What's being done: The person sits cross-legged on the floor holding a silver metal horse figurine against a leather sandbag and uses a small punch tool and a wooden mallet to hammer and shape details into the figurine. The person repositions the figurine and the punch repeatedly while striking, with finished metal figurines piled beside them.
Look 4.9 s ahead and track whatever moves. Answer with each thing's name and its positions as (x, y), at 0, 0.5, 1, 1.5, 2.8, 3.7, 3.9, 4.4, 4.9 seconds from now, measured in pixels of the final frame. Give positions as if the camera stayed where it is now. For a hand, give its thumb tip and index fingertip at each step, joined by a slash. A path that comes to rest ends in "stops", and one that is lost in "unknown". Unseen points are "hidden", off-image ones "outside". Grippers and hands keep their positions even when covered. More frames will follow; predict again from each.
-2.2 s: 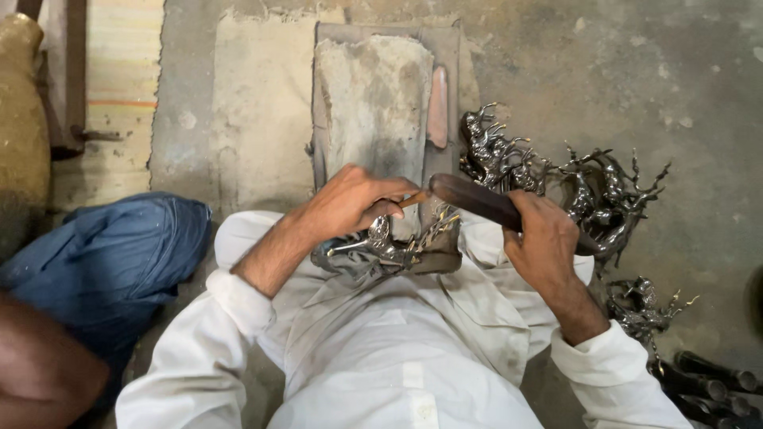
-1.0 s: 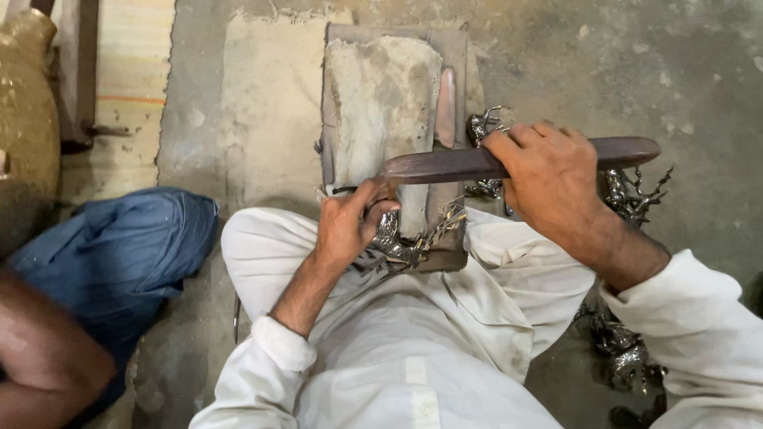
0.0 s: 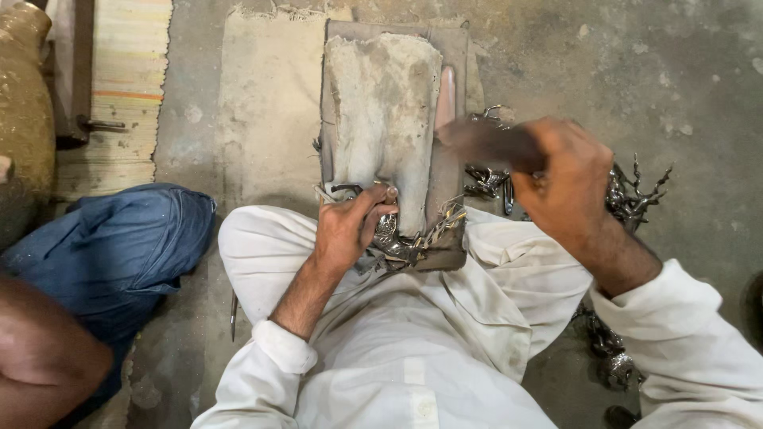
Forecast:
dark wooden mallet stick: (513, 147) (512, 165) (499, 158) (519, 141) (514, 163) (500, 171) (542, 169) (527, 182) (519, 183)
small brown punch tool: (389, 194) (379, 192) (394, 190) (394, 191) (385, 190) (408, 195) (412, 197) stops
left hand: (380, 207)/(386, 188) (376, 204)/(381, 186) (379, 203)/(389, 181) (376, 201)/(390, 182) (388, 205)/(385, 180) (393, 210)/(405, 191) stops
right hand: (515, 156)/(519, 132) (511, 177)/(492, 151) (511, 176)/(506, 143) (505, 164)/(523, 142) (512, 173)/(496, 152) (503, 188)/(510, 157) (521, 175)/(544, 151) (529, 193)/(531, 168) (527, 199)/(524, 168)

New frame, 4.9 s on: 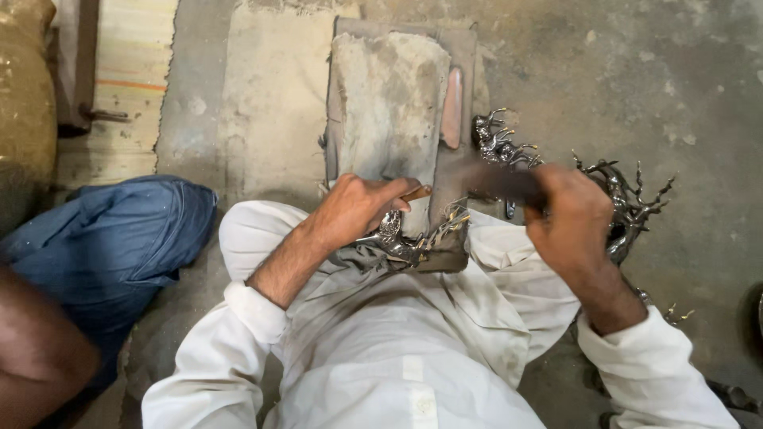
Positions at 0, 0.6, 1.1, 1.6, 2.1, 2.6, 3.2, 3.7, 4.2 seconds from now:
dark wooden mallet stick: (522, 187) (530, 187) (510, 216) (483, 237) (488, 225) (486, 232) (482, 234) (525, 192) (452, 138)
small brown punch tool: (417, 193) (418, 193) (404, 151) (397, 138) (396, 128) (402, 127) (383, 137) (369, 194) (369, 195)
left hand: (390, 207)/(410, 185) (383, 206)/(418, 182) (417, 169)/(410, 143) (409, 157)/(396, 133) (409, 146)/(394, 123) (412, 147)/(398, 121) (399, 152)/(387, 131) (381, 204)/(367, 185) (377, 203)/(362, 186)
right hand: (530, 204)/(528, 172) (532, 201)/(539, 171) (499, 206)/(499, 205) (462, 220)/(464, 218) (476, 214)/(477, 206) (469, 219)/(472, 210) (466, 217)/(464, 214) (507, 204)/(499, 184) (459, 154)/(438, 114)

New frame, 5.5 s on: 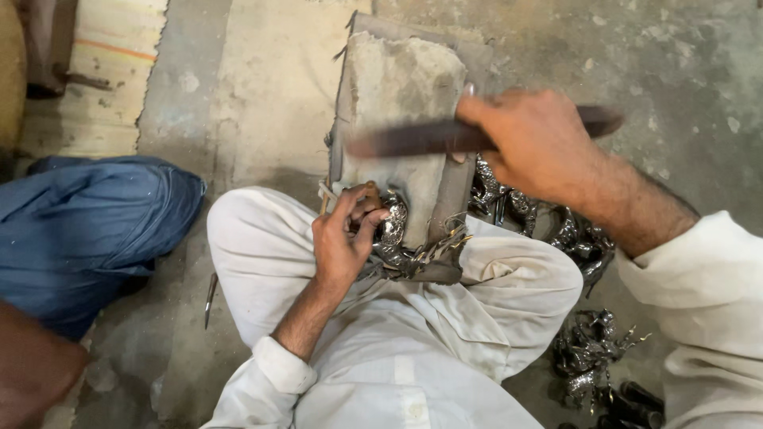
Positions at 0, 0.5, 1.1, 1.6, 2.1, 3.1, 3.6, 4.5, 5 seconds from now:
dark wooden mallet stick: (479, 133) (458, 122) (484, 123) (497, 114) (462, 118) (475, 115) (480, 161) (492, 157) (490, 150)
left hand: (380, 212)/(364, 190) (376, 209)/(360, 183) (377, 209)/(362, 187) (377, 210)/(364, 184) (376, 211)/(359, 186) (379, 208)/(365, 184) (371, 204)/(356, 181) (389, 210)/(381, 182) (381, 209)/(383, 183)
right hand: (486, 158)/(467, 125) (461, 142)/(454, 110) (464, 145)/(450, 116) (474, 122)/(458, 108) (474, 136)/(460, 103) (472, 134)/(460, 105) (477, 186)/(479, 161) (494, 169)/(494, 142) (489, 171)/(489, 141)

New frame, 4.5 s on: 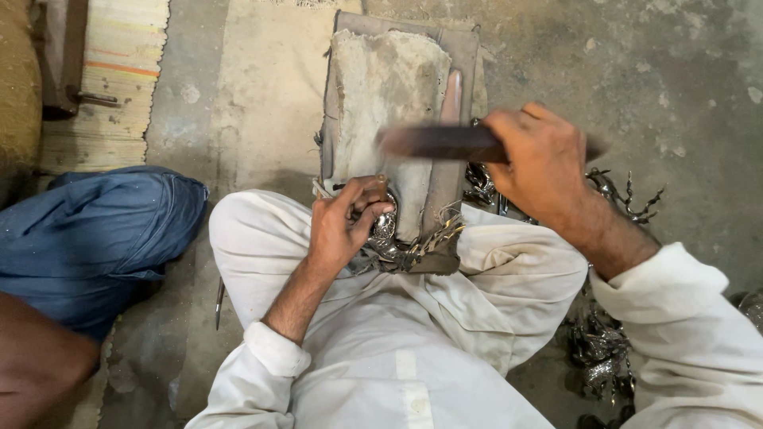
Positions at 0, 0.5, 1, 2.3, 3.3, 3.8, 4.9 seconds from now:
dark wooden mallet stick: (486, 144) (484, 137) (499, 141) (486, 149) (489, 146) (506, 158) (479, 268)
small brown punch tool: (378, 188) (380, 189) (384, 187) (389, 199) (391, 196) (392, 197) (421, 211)
left hand: (387, 204)/(378, 178) (380, 204)/(380, 177) (392, 205)/(382, 177) (385, 214)/(383, 187) (384, 215)/(387, 186) (383, 213)/(387, 186) (408, 224)/(428, 203)
right hand: (490, 156)/(487, 129) (485, 159)/(482, 128) (498, 155)/(487, 131) (492, 163)/(490, 137) (499, 163)/(494, 136) (511, 169)/(498, 142) (461, 280)/(460, 260)

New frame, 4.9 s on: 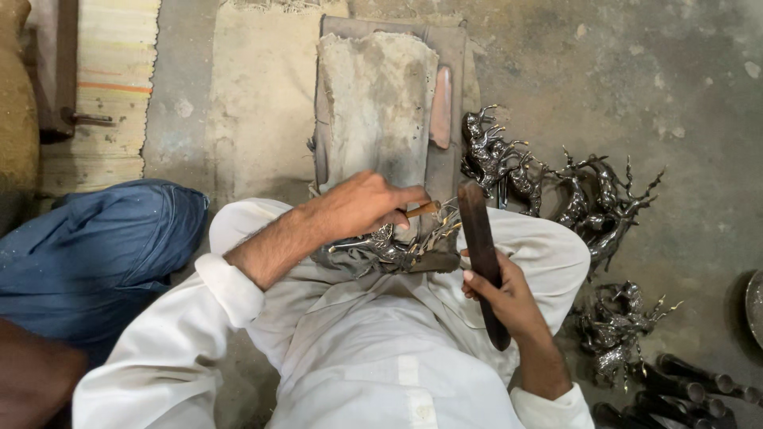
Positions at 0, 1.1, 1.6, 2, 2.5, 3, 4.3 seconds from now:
dark wooden mallet stick: (483, 262) (488, 245) (520, 246) (490, 259) (471, 251) (490, 251) (491, 255)
left hand: (408, 223)/(427, 201) (404, 223)/(424, 201) (384, 222)/(427, 202) (399, 222)/(419, 200) (385, 225)/(407, 208) (376, 222)/(410, 207) (382, 222)/(419, 211)
right hand: (465, 276)/(464, 255) (484, 265)/(501, 237) (492, 262)/(511, 243) (487, 278)/(493, 241) (464, 268)/(482, 242) (496, 268)/(497, 232) (503, 274)/(509, 243)

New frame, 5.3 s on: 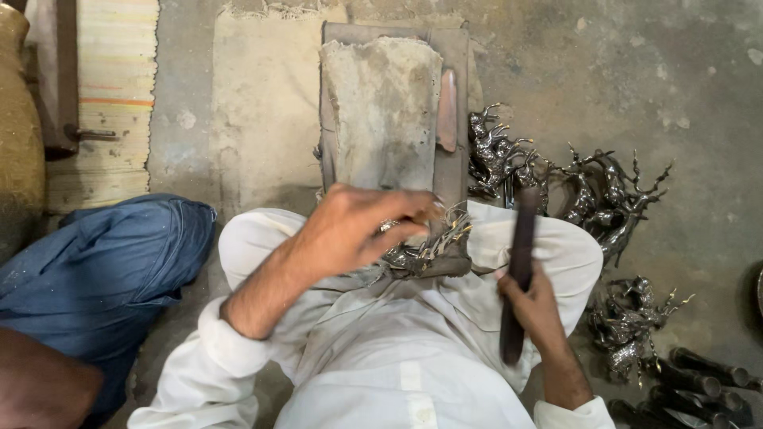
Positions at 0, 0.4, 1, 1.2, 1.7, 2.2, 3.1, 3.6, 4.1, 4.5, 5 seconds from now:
dark wooden mallet stick: (519, 274) (463, 313) stops
small brown punch tool: (423, 214) (349, 189) (281, 165) (286, 169) (300, 178) (316, 234) (295, 152) (295, 263) (373, 227) (375, 185) (328, 198)
silver horned animal figurine: (399, 242) (399, 242) (390, 229) (388, 228) (388, 227) (388, 226) (385, 182) (393, 158) (390, 159) (390, 152) (391, 158)
grey cloth strap: hidden (342, 217) (342, 217) (342, 217) (313, 204) (343, 240) (368, 251) (354, 225) (425, 197) (422, 158) (396, 171)
left hand: (419, 231)/(428, 203) (491, 394)/(532, 375) (289, 167)/(288, 153) (353, 203)/(343, 168) (285, 146)/(301, 153) (338, 228)/(330, 217) (315, 147)/(303, 169) (322, 275)/(308, 275) (377, 232)/(385, 214) (375, 189)/(377, 169) (352, 207)/(313, 178)
right hand: (496, 273)/(508, 260) (485, 247)/(487, 234) (453, 227)/(444, 229) (454, 229)/(442, 233) (456, 232)/(442, 234) (460, 224)/(444, 244) (436, 214)/(437, 194) (431, 204)/(440, 193) (460, 191)/(462, 167) (465, 137)/(464, 126) (440, 169)/(433, 162)

